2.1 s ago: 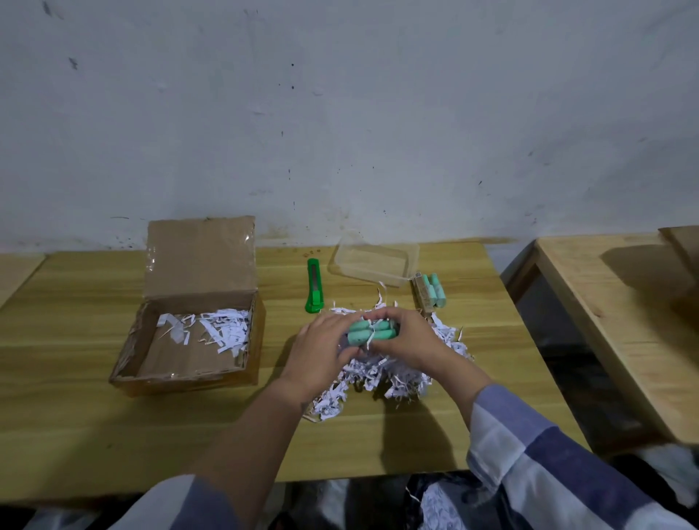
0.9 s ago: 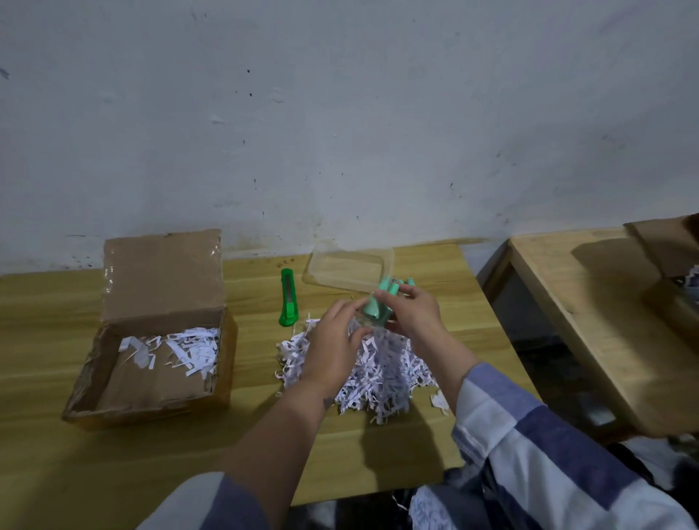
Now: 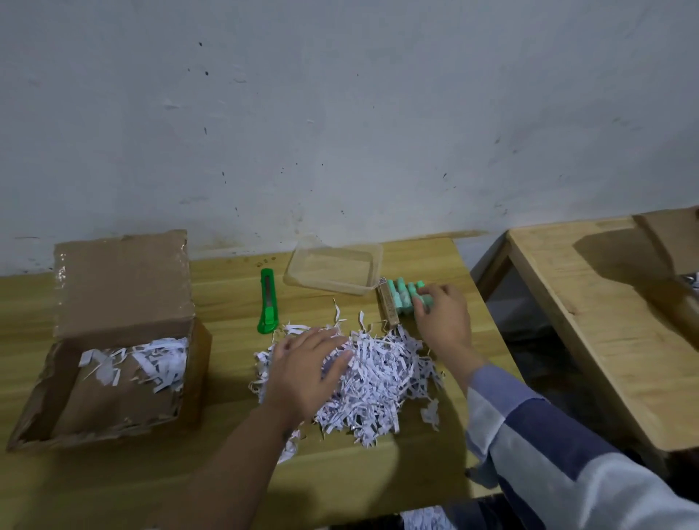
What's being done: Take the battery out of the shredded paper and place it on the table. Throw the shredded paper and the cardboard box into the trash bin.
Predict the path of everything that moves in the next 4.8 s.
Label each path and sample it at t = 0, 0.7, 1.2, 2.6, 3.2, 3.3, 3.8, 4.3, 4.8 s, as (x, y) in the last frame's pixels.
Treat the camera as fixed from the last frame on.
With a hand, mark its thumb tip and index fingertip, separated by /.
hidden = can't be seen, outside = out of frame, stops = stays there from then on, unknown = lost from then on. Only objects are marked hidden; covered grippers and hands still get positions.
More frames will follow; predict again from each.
pile of white shredded paper: (355, 380) (331, 381) (336, 378) outside outside stops
small white paper scraps: hidden hidden hidden (387, 402) (387, 402) (387, 402) (387, 402) (375, 398) (361, 427)
left hand: (348, 351)/(348, 334) (316, 443)/(309, 333) (317, 403)/(307, 352) outside outside outside (401, 513)/(387, 466) (388, 470)/(354, 386) (380, 475)/(354, 388)
right hand: (417, 297)/(420, 290) (330, 417)/(341, 337) (349, 400)/(355, 354) outside outside outside (469, 486)/(439, 471) (387, 408)/(373, 397) (367, 429)/(366, 422)

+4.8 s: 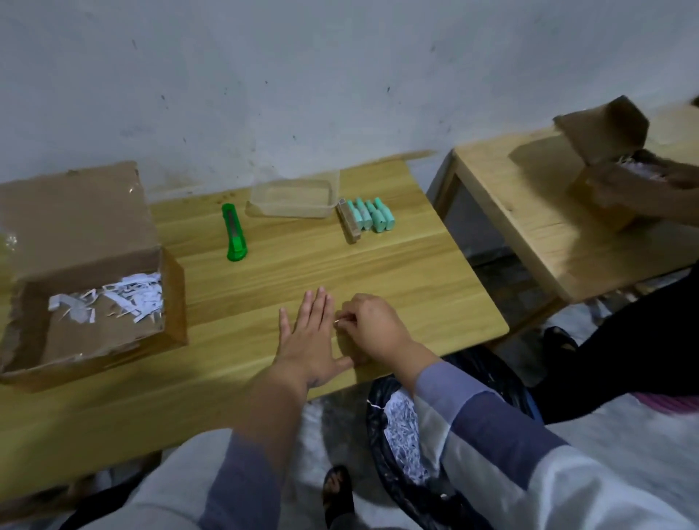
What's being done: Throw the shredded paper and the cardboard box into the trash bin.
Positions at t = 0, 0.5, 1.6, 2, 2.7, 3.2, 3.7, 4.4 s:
brown cardboard box: (90, 297) (90, 297) (90, 297) (90, 297) (115, 299) (128, 267) (136, 272) (171, 264)
left hand: (358, 354)/(327, 291) (368, 353)/(328, 292) (356, 348)/(331, 294) (289, 370)/(273, 325) (61, 371)/outside (56, 327)/(31, 277) (74, 319)/(47, 278) (90, 317)/(64, 267)
right hand: (342, 317)/(341, 316) (424, 328)/(426, 332) (486, 388)/(471, 374) (410, 364)/(392, 355) (131, 259)/(138, 250) (128, 170)/(148, 164) (139, 199)/(146, 219) (185, 274)/(192, 243)

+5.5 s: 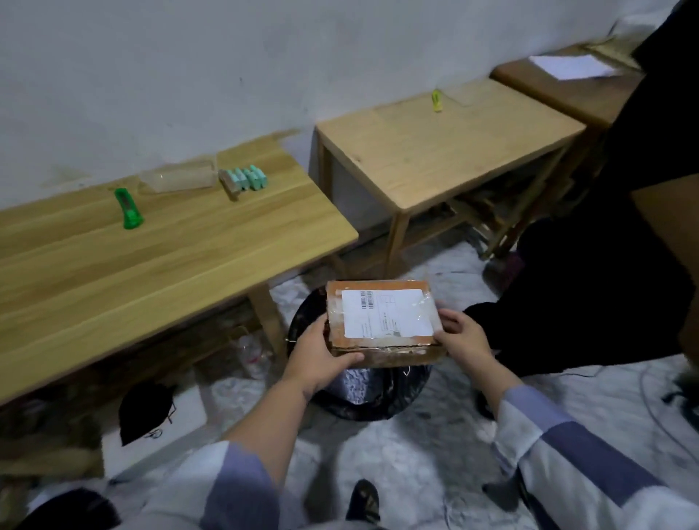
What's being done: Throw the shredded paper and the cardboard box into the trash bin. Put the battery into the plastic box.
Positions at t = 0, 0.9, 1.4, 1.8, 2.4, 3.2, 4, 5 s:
mint green batteries: (256, 177) (256, 177) (256, 177) (256, 177) (248, 174) (258, 172) (178, 153) (190, 168)
mint green batteries: (239, 179) (239, 179) (239, 179) (239, 179) (235, 176) (245, 175) (169, 153) (169, 159)
slim brown battery pack: (229, 184) (229, 184) (229, 184) (229, 184) (227, 182) (242, 183) (170, 163) (176, 173)
brown cardboard box: (383, 321) (355, 364) (355, 364) (355, 364) hidden hidden hidden hidden
left hand: (367, 358)/(340, 312) (341, 353)/(330, 334) (301, 277)/(292, 265) (217, 222)/(211, 208) (161, 177)/(136, 162) (168, 174)/(138, 168) (170, 181)/(147, 172) (168, 181)/(145, 170)
right hand: (436, 335)/(437, 316) (376, 338)/(375, 331) (344, 261)/(342, 256) (268, 201)/(268, 199) (219, 177)/(239, 163) (232, 185)/(242, 164) (162, 161)/(167, 148) (188, 167)/(175, 146)

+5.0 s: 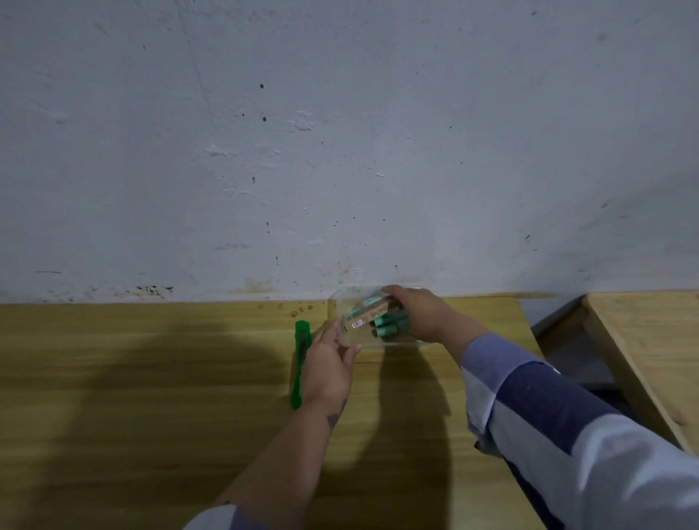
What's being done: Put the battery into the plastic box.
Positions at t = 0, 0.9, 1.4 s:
right hand: (391, 330)/(384, 288) (390, 320)/(382, 304) (398, 314)/(387, 303)

